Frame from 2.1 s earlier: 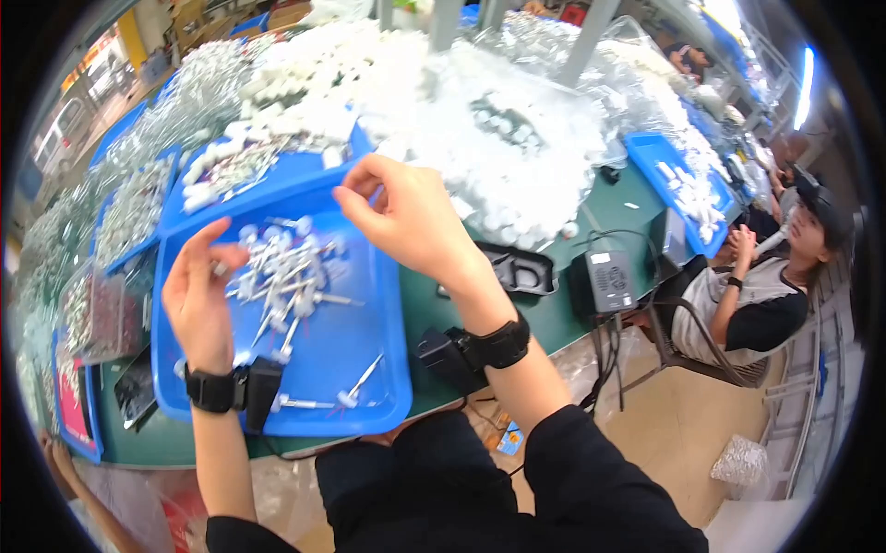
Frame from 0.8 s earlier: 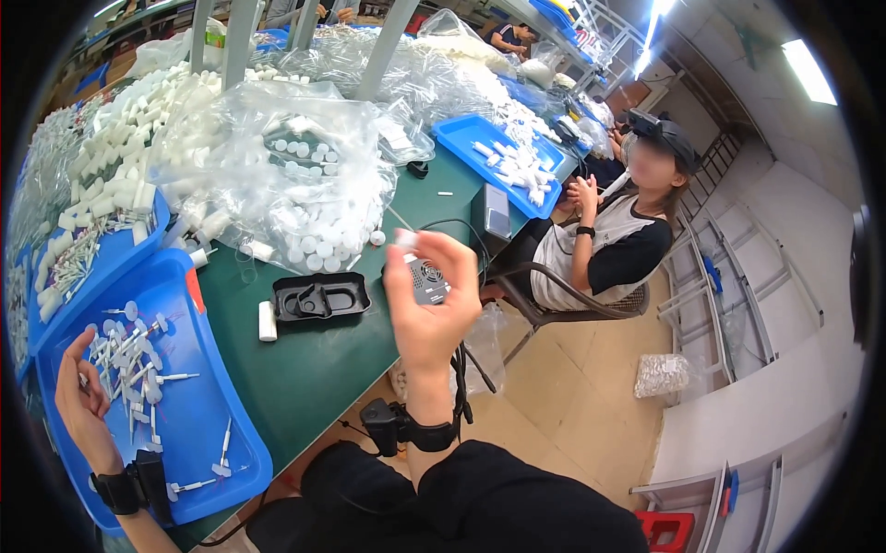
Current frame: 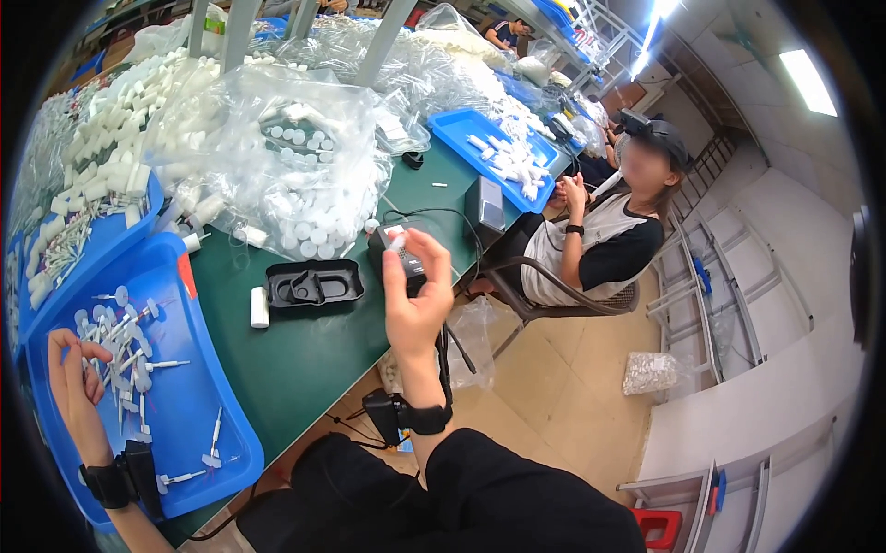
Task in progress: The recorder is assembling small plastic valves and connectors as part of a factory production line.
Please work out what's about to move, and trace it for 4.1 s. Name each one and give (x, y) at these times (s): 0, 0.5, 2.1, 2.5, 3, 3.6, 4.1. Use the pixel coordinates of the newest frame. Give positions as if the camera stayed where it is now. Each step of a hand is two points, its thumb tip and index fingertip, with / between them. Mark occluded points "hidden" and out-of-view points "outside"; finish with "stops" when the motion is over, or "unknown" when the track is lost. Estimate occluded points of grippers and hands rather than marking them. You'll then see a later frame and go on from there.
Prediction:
round translucent white valve cap: (396, 238) (441, 498) hidden hidden hidden (134, 256) (129, 315)
left hand: (73, 341)/(77, 346) (75, 341)/(80, 343) (84, 374)/(85, 371) (86, 379)/(86, 375) (79, 334)/(85, 338) (119, 347)/(120, 343) (116, 335)/(119, 333)
right hand: (393, 254)/(410, 234) (373, 420)/(301, 512) (183, 484)/outside (163, 492)/outside (149, 490)/outside (147, 215)/(123, 276) (138, 325)/(121, 299)

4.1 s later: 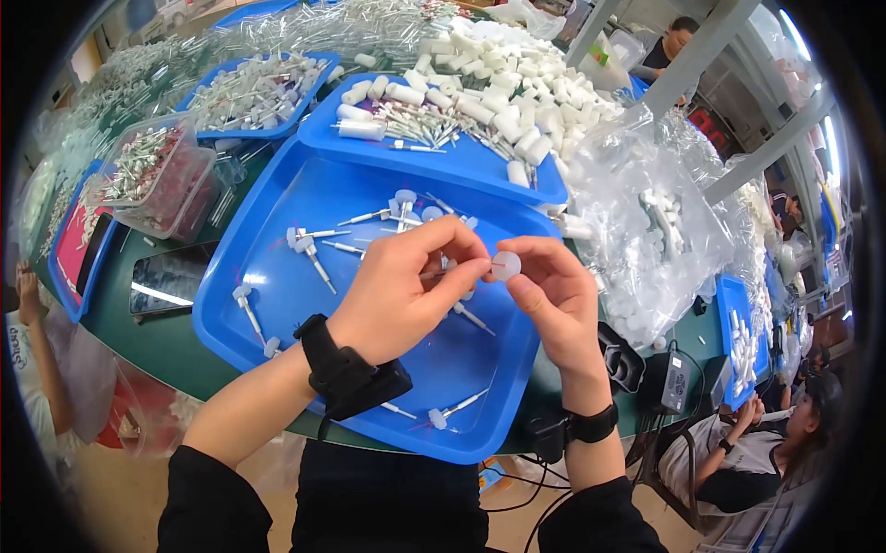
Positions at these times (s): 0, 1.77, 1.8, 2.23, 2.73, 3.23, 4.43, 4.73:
round translucent white valve cap: (505, 265) (493, 274) (489, 274) (492, 273) hidden hidden hidden hidden
thin white stem with red wires: (450, 270) (476, 275) (472, 276) (480, 275) (404, 247) hidden hidden hidden
left hand: (477, 267)/(477, 267) (452, 275)/(466, 267) (451, 276)/(465, 268) (456, 283)/(471, 275) (428, 243)/(422, 239) (426, 227)/(419, 213) unknown
right hand: (511, 283)/(504, 245) (493, 290)/(491, 259) (494, 290)/(491, 259) (494, 289)/(489, 258) (551, 174)/(554, 173) (547, 155)/(559, 153) (554, 218)/(545, 218) (660, 206)/(657, 203)

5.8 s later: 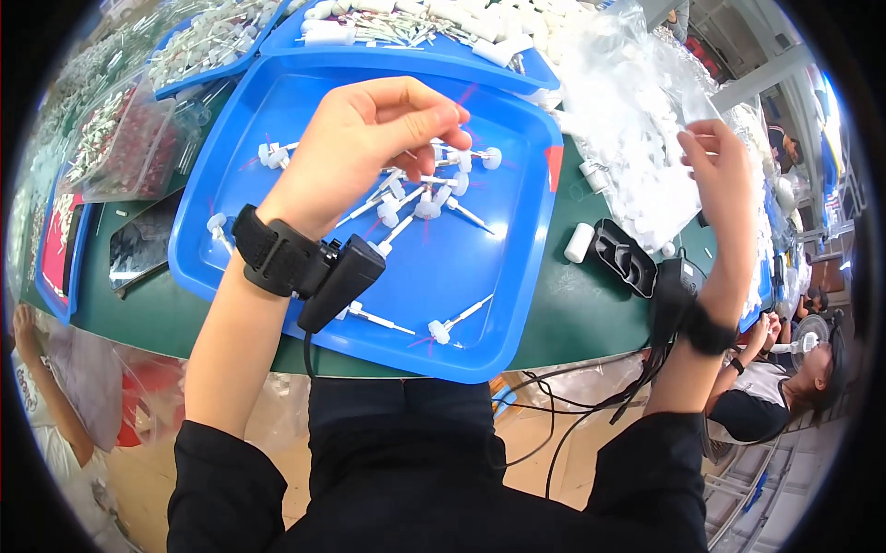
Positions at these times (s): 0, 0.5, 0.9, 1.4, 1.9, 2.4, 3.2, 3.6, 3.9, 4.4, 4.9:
thin white stem with red wires: (440, 135) (458, 140) (470, 145) (465, 150) (474, 154) (474, 151) hidden hidden hidden hidden hidden
round translucent white valve cap: hidden (511, 131) (504, 145) (501, 147) (496, 153) (492, 150) hidden hidden hidden hidden hidden
left hand: (450, 112)/(459, 122) (457, 135)/(469, 131) (464, 149)/(470, 140) (459, 148)/(476, 134) (458, 155)/(470, 153) (465, 154)/(469, 154) (133, 473)/(87, 438) unknown
right hand: (680, 138)/(687, 136) (515, 146)/(505, 112) (506, 165)/(506, 122) (501, 167)/(505, 127) (496, 173)/(500, 141) (494, 169)/(497, 136) (769, 196)/(732, 168) (493, 23)/(490, 26) (396, 39)/(392, 30) (465, 20)/(468, 22) (498, 108)/(468, 118)

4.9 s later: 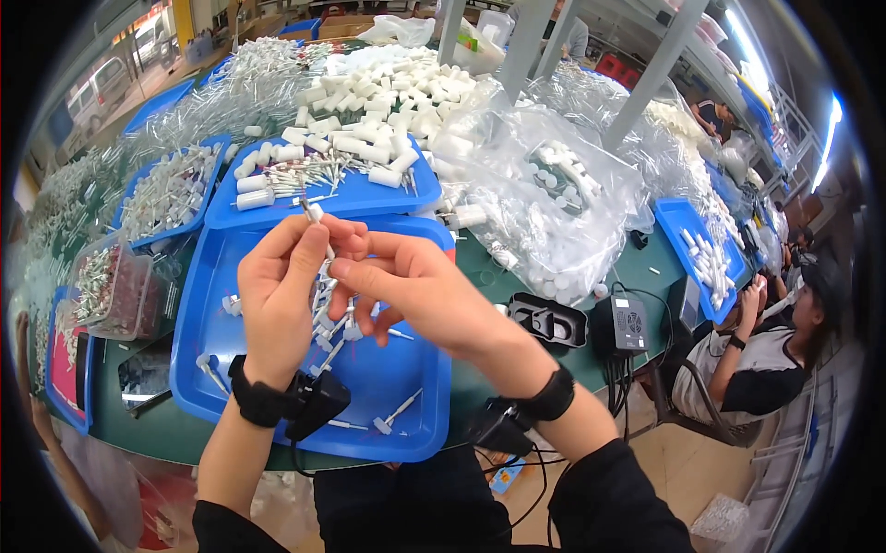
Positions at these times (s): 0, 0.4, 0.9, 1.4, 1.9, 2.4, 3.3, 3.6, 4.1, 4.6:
thin white stem with red wires: (321, 232) (357, 278) (344, 293) (353, 260) (359, 260) (358, 272) (362, 286) (364, 284) hidden hidden
round translucent white valve cap: hidden hidden hidden (373, 256) (384, 253) (368, 267) (373, 281) (374, 280) hidden hidden
thin white stem with red wires: (301, 200) (301, 200) (301, 200) (301, 200) (301, 200) (301, 200) (301, 200) (301, 200) (310, 201) (325, 258)
left hand: (311, 231)/(336, 218) (350, 253)/(363, 225) (345, 274)/(370, 285) (354, 270)/(364, 271) (355, 281)/(355, 278) (354, 285)/(352, 271) (345, 291)/(347, 290) (351, 292)/(354, 291) (303, 252)/(287, 227) (308, 247)/(321, 242)
right hand: (338, 265)/(332, 271) (562, 189)/(571, 189) (479, 205)/(499, 208) (386, 264)/(370, 252) (386, 265)/(377, 245) (374, 282)/(365, 253) (378, 290)/(371, 271) (378, 292)/(373, 270) (321, 200)/(320, 189) (326, 276)/(329, 280)

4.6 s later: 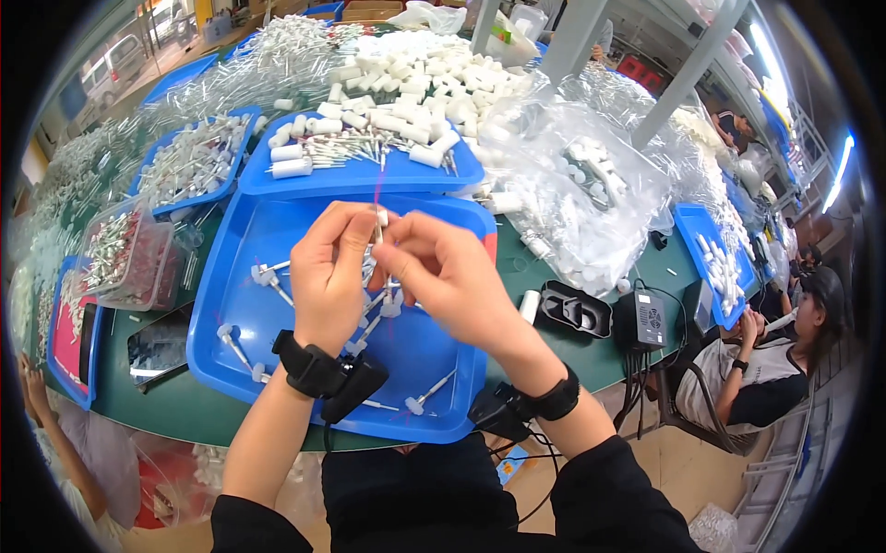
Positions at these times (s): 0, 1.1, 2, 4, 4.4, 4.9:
left hand: (363, 219)/(376, 215) (400, 227)/(407, 232) (386, 238)/(387, 238) (393, 241)/(396, 234) stops
right hand: (381, 250)/(381, 255) (604, 184)/(608, 178) (415, 240)/(403, 213) (413, 244)/(407, 216) stops

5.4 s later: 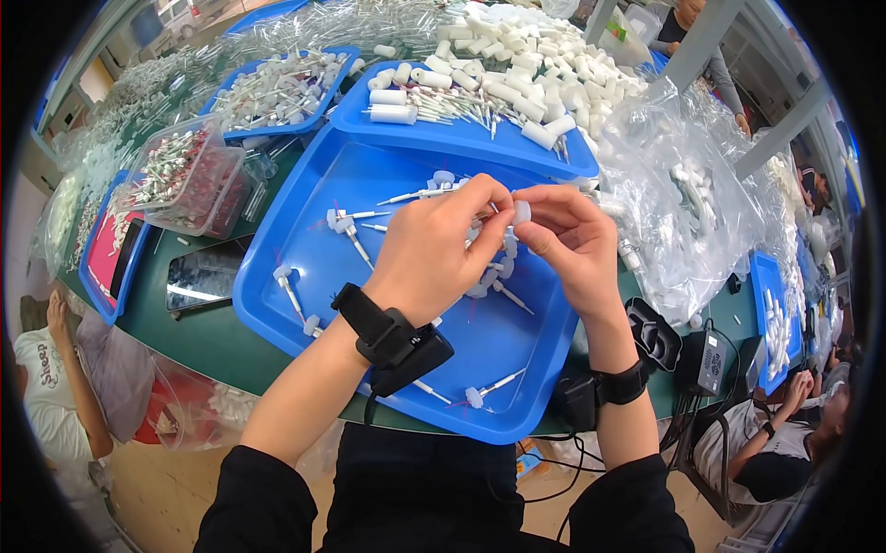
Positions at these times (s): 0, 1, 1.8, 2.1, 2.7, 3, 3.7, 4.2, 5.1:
thin white stem with red wires: (494, 210) (493, 215) (508, 217) (444, 184) hidden hidden hidden hidden hidden
round translucent white valve cap: (521, 213) (510, 214) (522, 214) (463, 171) hidden hidden hidden hidden hidden
thin white stem with red wires: hidden hidden hidden (492, 121) (478, 209) (464, 195) (485, 212) (476, 221) (483, 219)
round translucent white valve cap: hidden hidden hidden hidden hidden hidden hidden (714, 197) (529, 211)
left hand: (507, 218)/(504, 212) (483, 219)/(487, 212) (493, 227)/(499, 220) (454, 187)/(450, 185) (469, 159)/(493, 177) (452, 174)/(474, 181) (496, 197)/(497, 198) (481, 212)/(496, 210) (497, 226)/(504, 223)
right hand: (520, 231)/(520, 200) (511, 228)/(511, 199) (519, 227)/(516, 204) (491, 112)/(501, 105) (486, 250)/(501, 241) (690, 191)/(688, 202) (669, 224)/(670, 220) (707, 200)/(708, 187) (540, 224)/(525, 196)

